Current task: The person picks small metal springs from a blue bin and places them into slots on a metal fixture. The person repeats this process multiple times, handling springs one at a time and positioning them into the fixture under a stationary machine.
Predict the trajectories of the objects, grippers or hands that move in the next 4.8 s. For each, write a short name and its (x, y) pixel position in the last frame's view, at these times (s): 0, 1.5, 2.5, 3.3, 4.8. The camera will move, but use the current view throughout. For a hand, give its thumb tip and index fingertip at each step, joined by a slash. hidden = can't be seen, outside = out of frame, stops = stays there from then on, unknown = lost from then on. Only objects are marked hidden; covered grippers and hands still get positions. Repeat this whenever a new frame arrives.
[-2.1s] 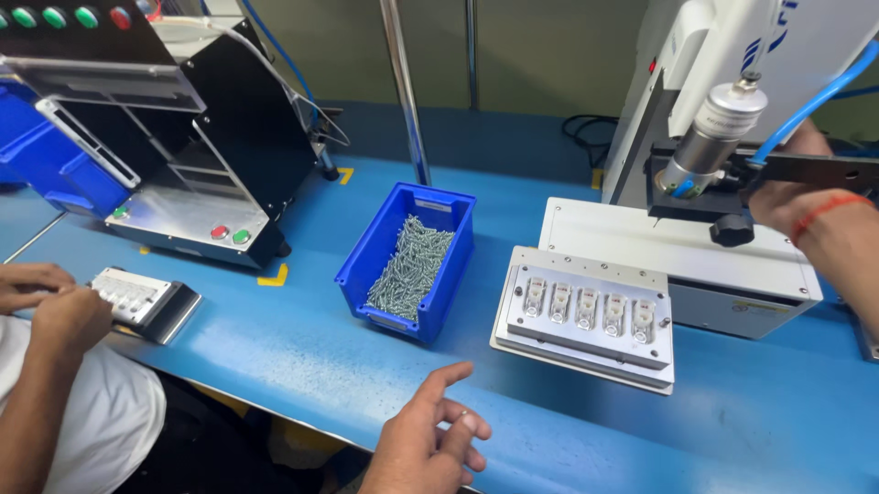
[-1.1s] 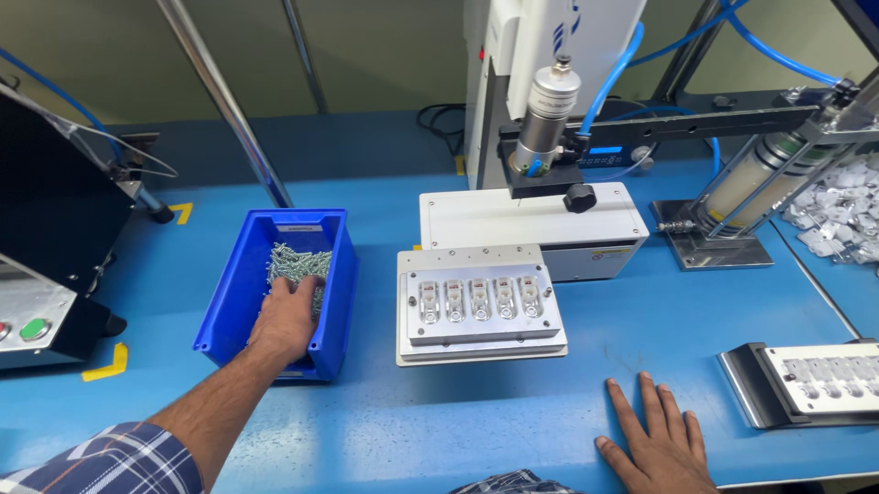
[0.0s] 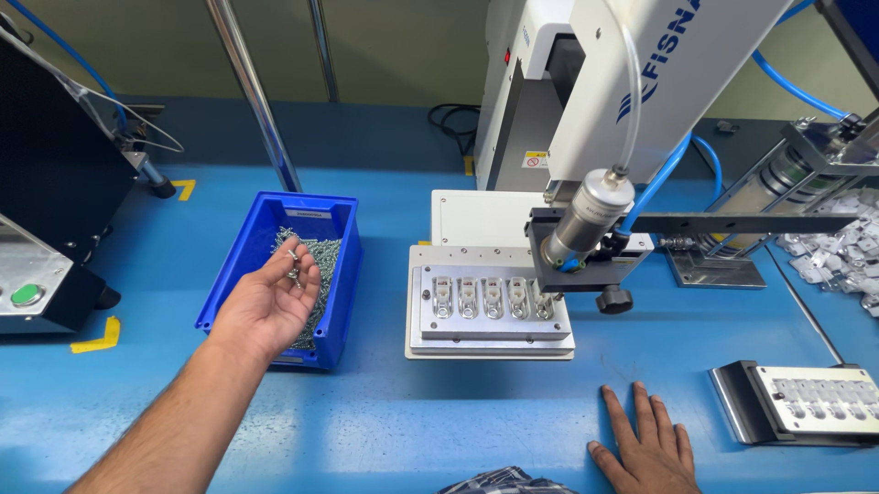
handful of small metal springs: (293, 268) (459, 345) (532, 335) (640, 301) (580, 324)
left hand: (288, 251)/(298, 239) (480, 347)/(501, 308) (559, 340)/(560, 329) (677, 316)/(672, 332) (625, 325)/(629, 333)
right hand: (592, 443)/(609, 397) (505, 334)/(497, 308) (601, 326)/(580, 322) (699, 295)/(686, 278) (638, 288)/(642, 279)

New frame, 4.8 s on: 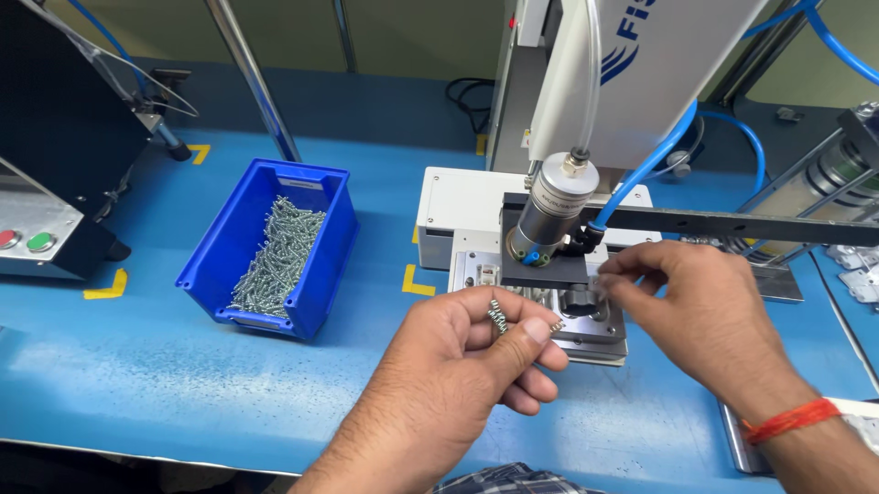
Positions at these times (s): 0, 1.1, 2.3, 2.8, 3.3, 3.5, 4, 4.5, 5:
handful of small metal springs: (499, 317) (512, 305) (488, 300) (388, 280) (362, 317) (357, 316) (343, 310) (393, 309) (330, 285)
left hand: (542, 323)/(554, 332) (545, 313)/(562, 314) (485, 319)/(491, 307) (384, 299)/(412, 294) (364, 340)/(383, 324) (358, 342)/(366, 320) (331, 326)/(352, 314) (368, 328)/(390, 323) (321, 284)/(352, 288)
right hand: (603, 285)/(611, 276) (612, 280)/(610, 260) (517, 320)/(523, 297) (531, 325)/(533, 304) (513, 277)/(521, 264) (474, 274)/(483, 261) (444, 277)/(453, 265) (410, 320)/(417, 303) (431, 270)/(434, 258)

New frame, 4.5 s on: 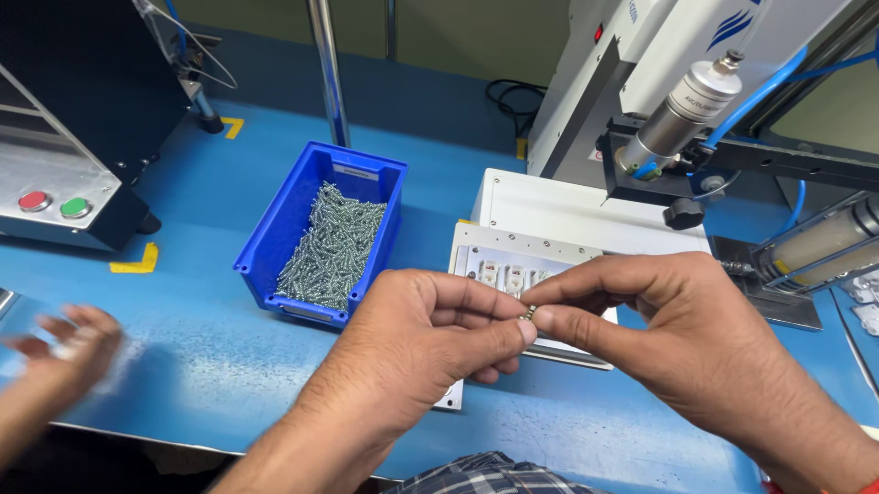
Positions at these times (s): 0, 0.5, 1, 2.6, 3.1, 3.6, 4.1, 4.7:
five-slot metal fixture plate: (536, 284) (536, 284) (536, 284) (534, 288) (534, 288) (537, 289) (536, 294) (362, 230)
handful of small metal springs: (529, 313) (450, 282) (487, 292) hidden hidden hidden hidden hidden
left hand: (526, 332)/(527, 328) (448, 281)/(466, 287) (481, 305)/(474, 278) (130, 343)/(113, 349) (192, 338)/(152, 331) (198, 341)/(174, 337) (212, 380)/(198, 377) (219, 375)/(212, 362)
right hand: (543, 326)/(540, 308) (535, 275)/(536, 263) (506, 299)/(492, 282) (533, 335)/(537, 249) (534, 332)/(534, 247) (532, 339)/(538, 254) (535, 344)/(532, 255) (378, 285)/(389, 198)

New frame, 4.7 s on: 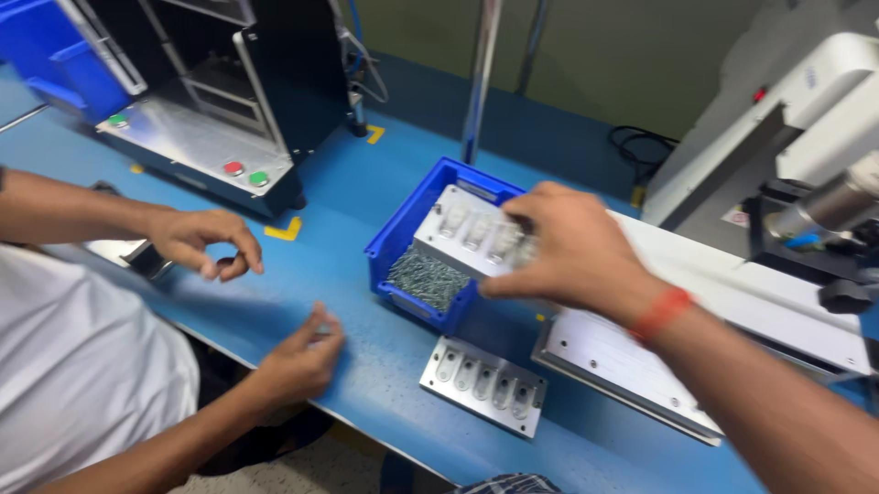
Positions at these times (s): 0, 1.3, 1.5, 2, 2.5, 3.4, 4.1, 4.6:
five-slot metal fixture plate: (494, 240) (175, 230) (175, 230) (175, 230) (175, 230) (175, 230) hidden hidden
five-slot metal fixture plate: hidden outside outside outside (647, 342) (622, 340) stops
empty five-slot metal fixture plate: (483, 386) outside outside stops
left hand: (321, 344)/(319, 331) (190, 237)/(208, 240) (302, 296)/(303, 292) (444, 413)/(440, 377) (544, 415)/(559, 307) (503, 467)/(478, 361) (443, 281)/(449, 246) (425, 217)/(433, 213)
right hand: (493, 293)/(514, 217) outside/(843, 466) outside (796, 484)/(823, 396) (654, 411)/(664, 305) (871, 194)/(816, 213) outside/(706, 477) outside/(704, 475)

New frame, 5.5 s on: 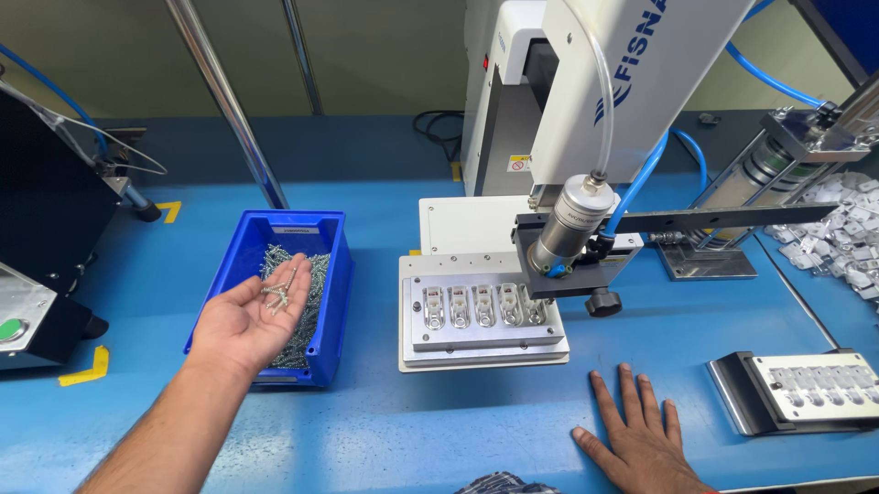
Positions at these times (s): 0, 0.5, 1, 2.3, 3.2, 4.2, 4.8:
handful of small metal springs: (277, 294) (373, 359) (442, 419) (476, 421) (505, 375) (599, 390) (559, 360)
left hand: (255, 277)/(293, 261) (372, 357)/(386, 338) (443, 400)/(453, 388) (474, 410)/(485, 394) (492, 358)/(511, 348) (618, 354)/(612, 357) (566, 340)/(571, 341)
right hand: (580, 431)/(597, 381) (572, 445)/(560, 431) (473, 417)/(450, 379) (617, 343)/(618, 329) (615, 276)/(614, 265) (627, 335)/(622, 333) (633, 273)/(627, 259)

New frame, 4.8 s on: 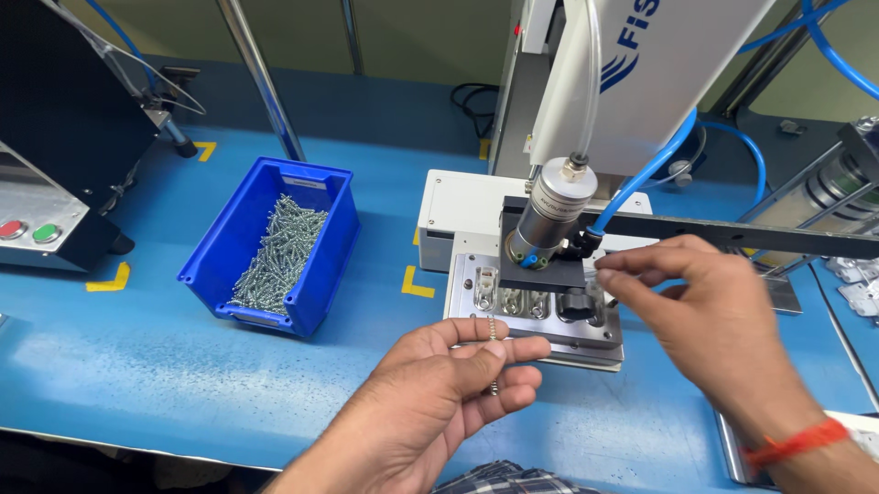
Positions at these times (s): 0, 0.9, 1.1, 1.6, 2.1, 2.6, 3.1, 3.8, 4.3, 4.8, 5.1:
handful of small metal springs: (493, 357) (539, 393) (526, 384) (488, 361) (478, 362) (477, 378) (415, 376) (347, 323) (340, 324) (374, 294) (392, 259)
left hand: (502, 337)/(514, 339) (559, 364)/(562, 366) (567, 367)/(562, 367) (493, 340)/(507, 329) (479, 344)/(486, 335) (497, 385)/(513, 359) (440, 378)/(458, 372) (322, 326)/(369, 324) (326, 325)/(360, 333) (363, 287)/(381, 320) (316, 287)/(346, 310)
right hand: (609, 280)/(607, 264) (581, 348)/(581, 348) (593, 354)/(594, 357) (605, 290)/(607, 279) (597, 284)/(604, 258) (521, 391)/(528, 371) (472, 373)/(483, 365) (425, 264)/(426, 246) (415, 280)/(430, 256) (385, 302)/(386, 293) (396, 264)/(402, 255)

